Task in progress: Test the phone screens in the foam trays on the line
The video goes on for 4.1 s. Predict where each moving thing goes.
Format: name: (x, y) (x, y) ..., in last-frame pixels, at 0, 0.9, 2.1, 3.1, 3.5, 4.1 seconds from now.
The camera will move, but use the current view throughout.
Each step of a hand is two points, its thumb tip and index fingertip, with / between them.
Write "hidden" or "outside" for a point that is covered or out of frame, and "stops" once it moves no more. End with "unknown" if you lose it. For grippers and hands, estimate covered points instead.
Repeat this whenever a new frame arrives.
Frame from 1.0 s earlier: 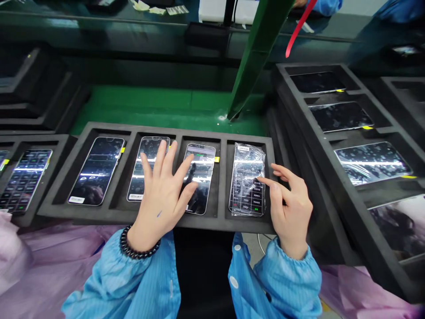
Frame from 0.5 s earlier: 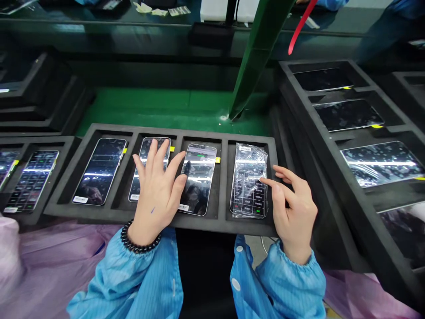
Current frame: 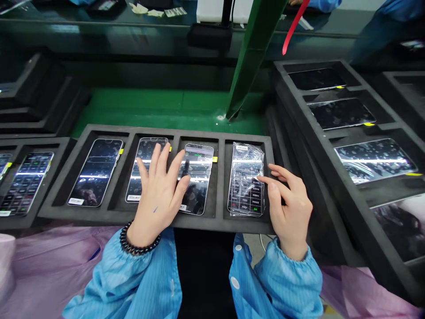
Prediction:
left hand: (185, 176)/(185, 153) (191, 179)/(190, 157) (200, 210)/(204, 175) (196, 191)/(200, 162) (200, 192)/(205, 166) (194, 196)/(202, 176)
right hand: (272, 184)/(259, 179) (271, 185)/(259, 180) (270, 185)/(258, 179) (271, 183)/(260, 173) (269, 182)/(258, 174) (281, 189)/(262, 183)

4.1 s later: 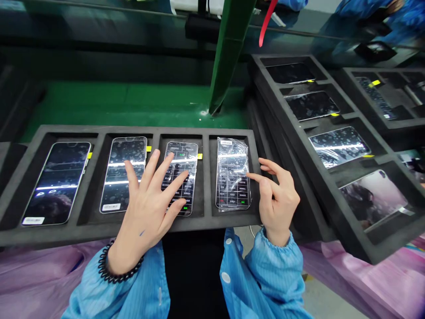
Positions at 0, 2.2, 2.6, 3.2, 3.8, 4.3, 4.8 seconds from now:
black foam tray holding four phones: (149, 180) (162, 176) (158, 172) stops
left hand: (178, 196)/(186, 174) (6, 229)/(15, 203) (38, 217)/(67, 189) (70, 197)/(86, 185) (76, 196)/(88, 188) outside/(22, 207) outside/(8, 191)
right hand: (264, 179)/(246, 176) (242, 182)/(221, 172) (140, 170)/(144, 164) (152, 165)/(140, 168) (143, 168)/(139, 171) (134, 179)/(128, 175) (127, 182)/(123, 165)

